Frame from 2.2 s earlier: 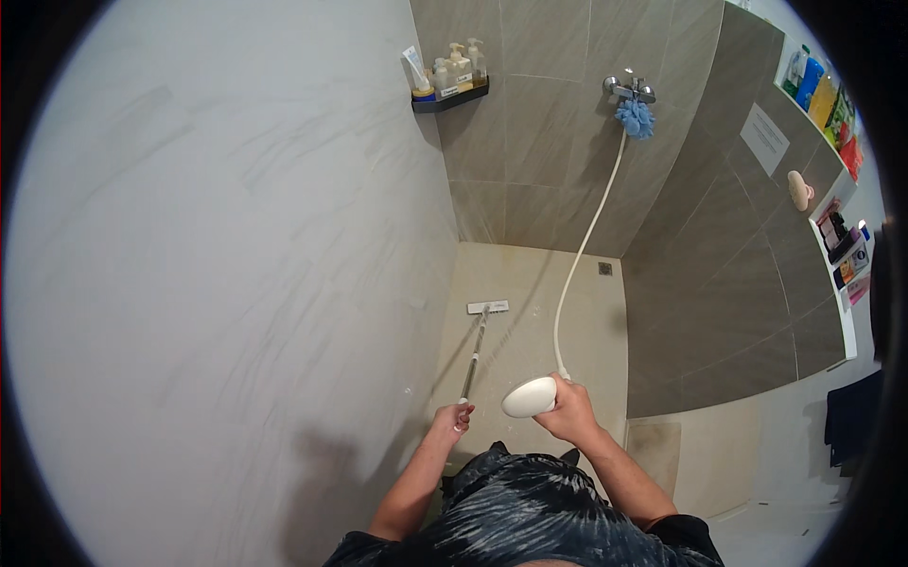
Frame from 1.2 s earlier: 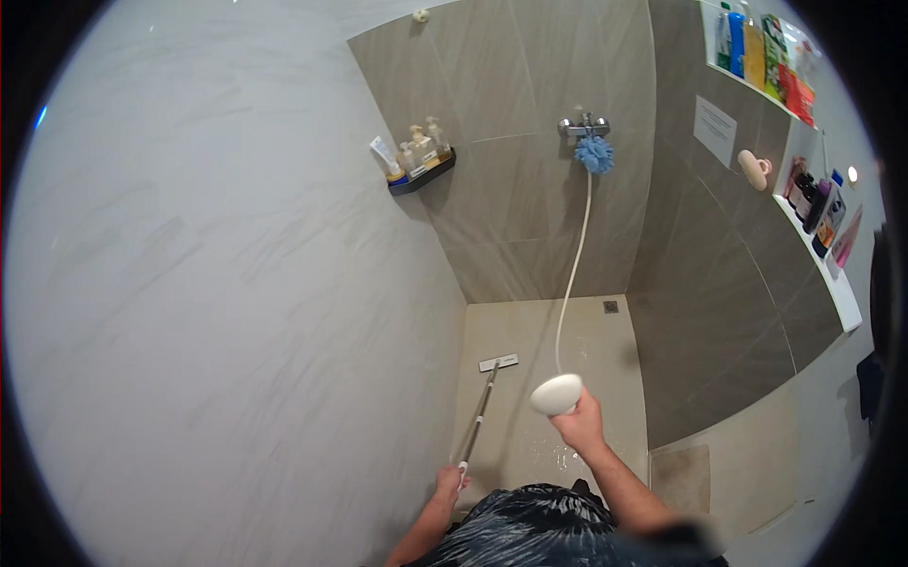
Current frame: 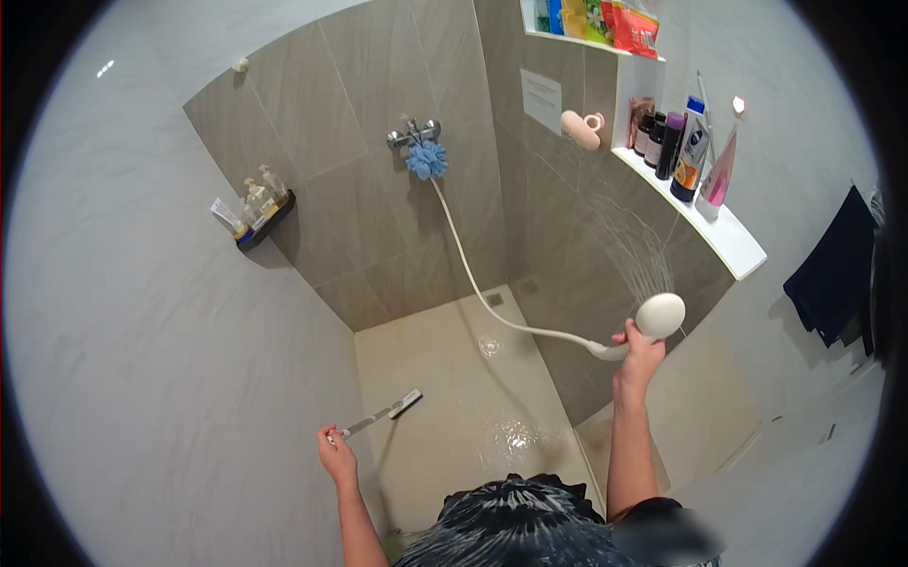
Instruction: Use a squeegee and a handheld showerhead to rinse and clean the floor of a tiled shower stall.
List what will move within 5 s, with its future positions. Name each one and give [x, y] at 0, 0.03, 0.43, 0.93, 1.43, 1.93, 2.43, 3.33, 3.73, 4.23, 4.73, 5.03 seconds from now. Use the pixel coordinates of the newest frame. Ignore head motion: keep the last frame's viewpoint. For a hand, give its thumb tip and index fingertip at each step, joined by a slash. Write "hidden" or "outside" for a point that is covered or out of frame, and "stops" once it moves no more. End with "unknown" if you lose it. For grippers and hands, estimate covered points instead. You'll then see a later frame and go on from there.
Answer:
white handheld showerhead: [657, 319] [658, 316] [648, 324] [630, 354] [606, 340] [602, 343] [620, 325] [599, 282] [569, 276] [530, 293] [505, 311] [499, 323]
left hand: [332, 429]/[334, 428] [333, 431]/[334, 428] [334, 439]/[333, 436] [340, 445]/[339, 442] stops
right hand: [627, 320]/[639, 317] [629, 319]/[641, 317] [622, 326]/[633, 324] [607, 356]/[618, 352] [587, 349]/[595, 339] [585, 351]/[594, 340] [599, 332]/[608, 325] [578, 292]/[589, 285] [549, 291]/[559, 280] [517, 312]/[521, 295] [499, 336]/[498, 314] [496, 347]/[493, 324]

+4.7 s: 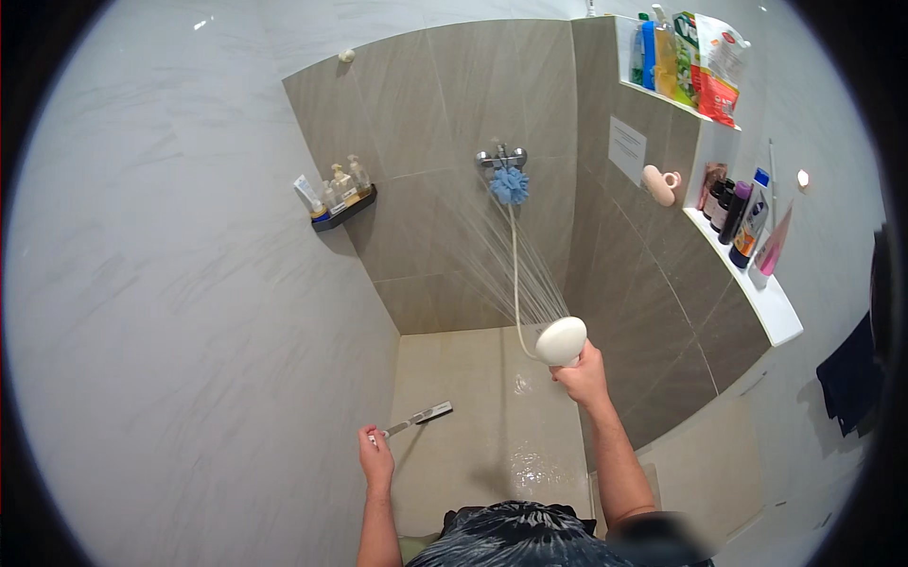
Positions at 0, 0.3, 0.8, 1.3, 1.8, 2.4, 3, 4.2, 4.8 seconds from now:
white handheld showerhead: [562, 342] [554, 351] [547, 357] [552, 354] [557, 351] [592, 337] [617, 336] [688, 352] [663, 399]
right hand: [551, 364]/[554, 343] [547, 373]/[548, 352] [543, 379]/[544, 358] [546, 377]/[547, 356] [548, 370]/[551, 352] [573, 353]/[581, 338] [598, 345]/[607, 338] [667, 353]/[676, 352] [644, 395]/[648, 395]

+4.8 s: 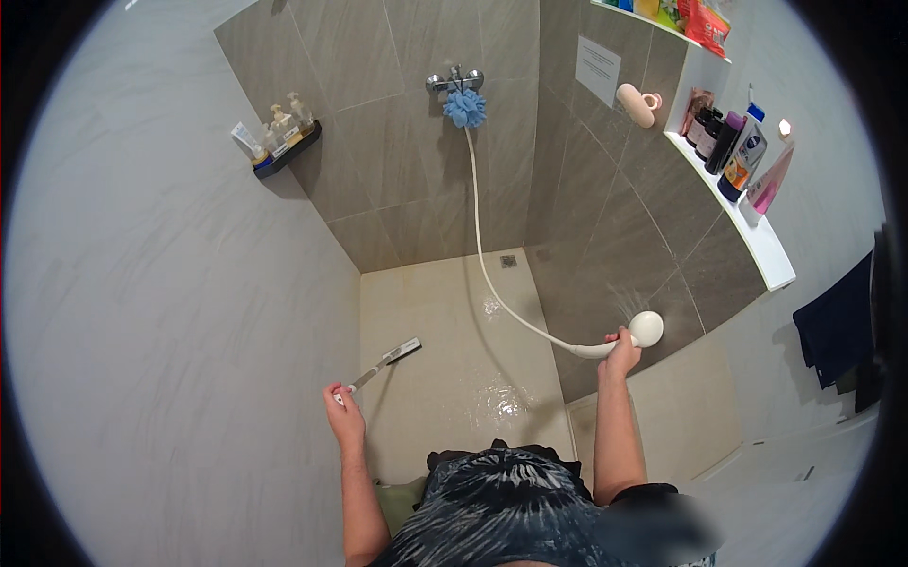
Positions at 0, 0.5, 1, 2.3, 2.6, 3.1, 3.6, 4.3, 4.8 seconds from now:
white handheld showerhead: [643, 332] [629, 353] [619, 368] [606, 386] [608, 381] [603, 374] [576, 360] [537, 369] [500, 374]
right hand: [623, 327]/[627, 327] [609, 346]/[613, 347] [599, 360]/[601, 361] [589, 378]/[591, 379] [591, 373]/[592, 373] [583, 371]/[588, 370] [561, 370]/[570, 360] [536, 378]/[541, 364] [502, 382]/[506, 368]

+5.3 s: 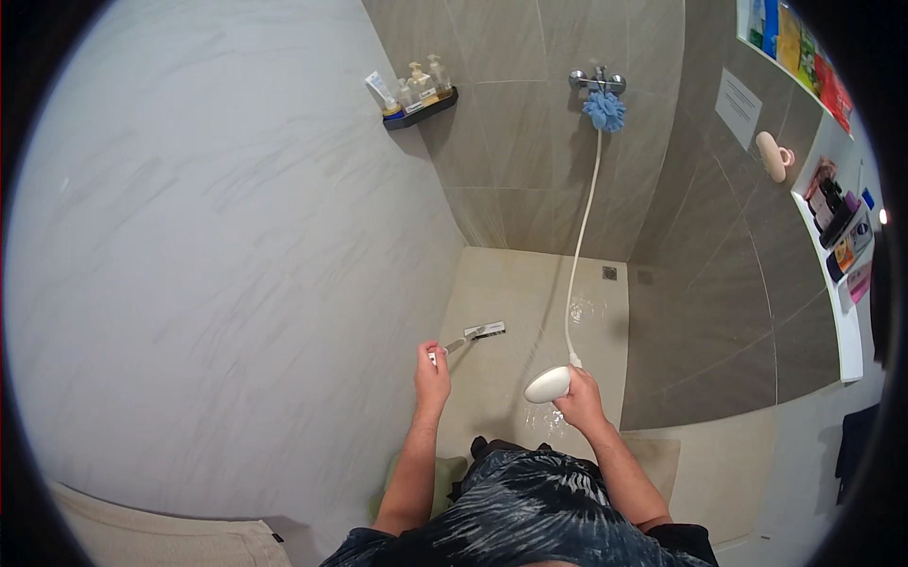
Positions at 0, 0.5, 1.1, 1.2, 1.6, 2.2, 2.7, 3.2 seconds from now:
white handheld showerhead: [550, 384] [531, 347] [543, 340] [549, 344] [543, 376] [562, 375] [612, 332] [640, 257]
right hand: [553, 392]/[560, 380] [538, 359]/[537, 342] [555, 353]/[552, 333] [562, 357]/[559, 339] [557, 376]/[556, 369] [581, 374]/[580, 369] [611, 348]/[620, 332] [629, 279]/[643, 261]

